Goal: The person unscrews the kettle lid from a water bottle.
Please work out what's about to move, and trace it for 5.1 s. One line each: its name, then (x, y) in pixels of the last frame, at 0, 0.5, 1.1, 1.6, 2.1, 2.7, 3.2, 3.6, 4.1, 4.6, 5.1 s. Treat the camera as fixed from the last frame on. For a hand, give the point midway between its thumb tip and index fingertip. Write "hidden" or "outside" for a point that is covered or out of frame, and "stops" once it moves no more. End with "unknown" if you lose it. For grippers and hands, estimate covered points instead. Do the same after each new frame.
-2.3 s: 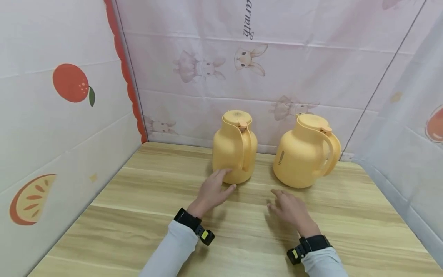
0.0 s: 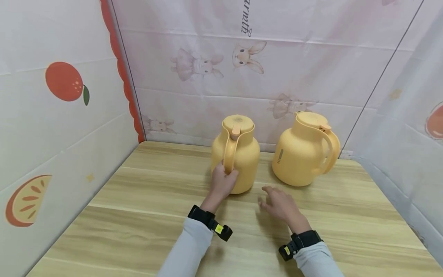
yellow thermos kettle: (236, 160) (241, 168) (248, 177) (252, 184) stops
yellow kettle lid with white stopper: (238, 124) (243, 131) (251, 139) (257, 146) stops
left hand: (231, 171) (224, 183) (223, 191) (224, 196) stops
right hand: (258, 195) (257, 202) (264, 209) (273, 213) (275, 213) (275, 200) (280, 177) (275, 161) (261, 150) (245, 146) (243, 147)

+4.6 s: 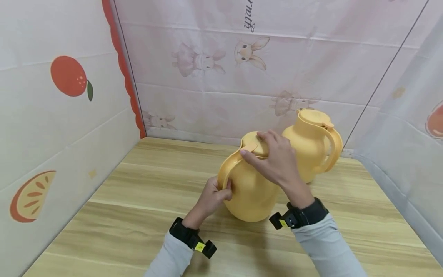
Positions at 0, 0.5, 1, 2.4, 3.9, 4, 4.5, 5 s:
right hand: (247, 144) (245, 144) (245, 144) (259, 151) (280, 140) (279, 137) (274, 133) (264, 130)

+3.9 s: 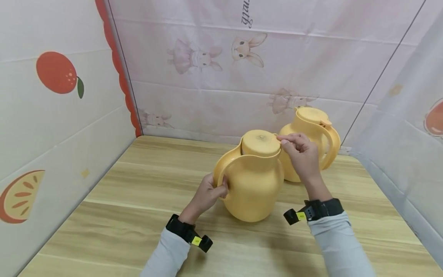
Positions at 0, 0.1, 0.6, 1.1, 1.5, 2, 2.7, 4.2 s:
right hand: (278, 139) (277, 136) (272, 132) (263, 129) (255, 127) (248, 128) (233, 137) (258, 158)

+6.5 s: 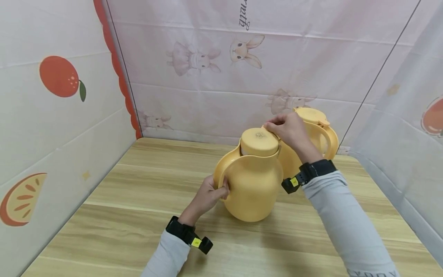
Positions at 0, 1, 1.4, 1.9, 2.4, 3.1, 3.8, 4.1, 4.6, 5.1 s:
left hand: (224, 188) (217, 184) (217, 183) (218, 183) (219, 183) (219, 183) (219, 183) (219, 183) (220, 180) (220, 180)
right hand: (263, 125) (250, 126) (243, 128) (240, 131) (238, 136) (238, 143) (237, 148) (237, 149) (247, 147) (247, 149)

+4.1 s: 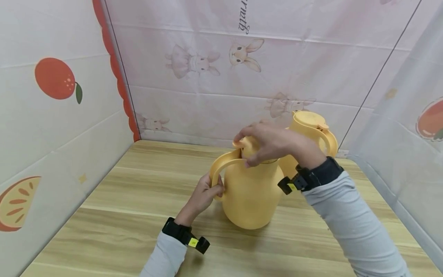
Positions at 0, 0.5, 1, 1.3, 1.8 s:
right hand: (238, 153) (247, 151) stops

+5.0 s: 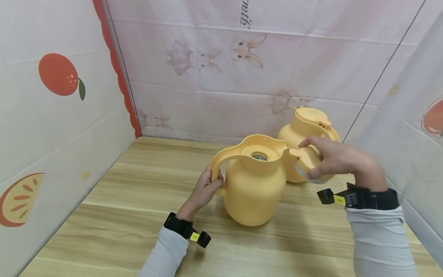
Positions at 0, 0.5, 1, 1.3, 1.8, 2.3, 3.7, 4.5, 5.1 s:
yellow kettle lid with white stopper: (312, 165) (310, 177) (306, 189) (306, 192) (305, 194) (299, 195) (306, 194) (310, 194) (304, 205)
right hand: (301, 162) (300, 176) (295, 187) (294, 188) (296, 192) (295, 193) (305, 195) (306, 193) (303, 204)

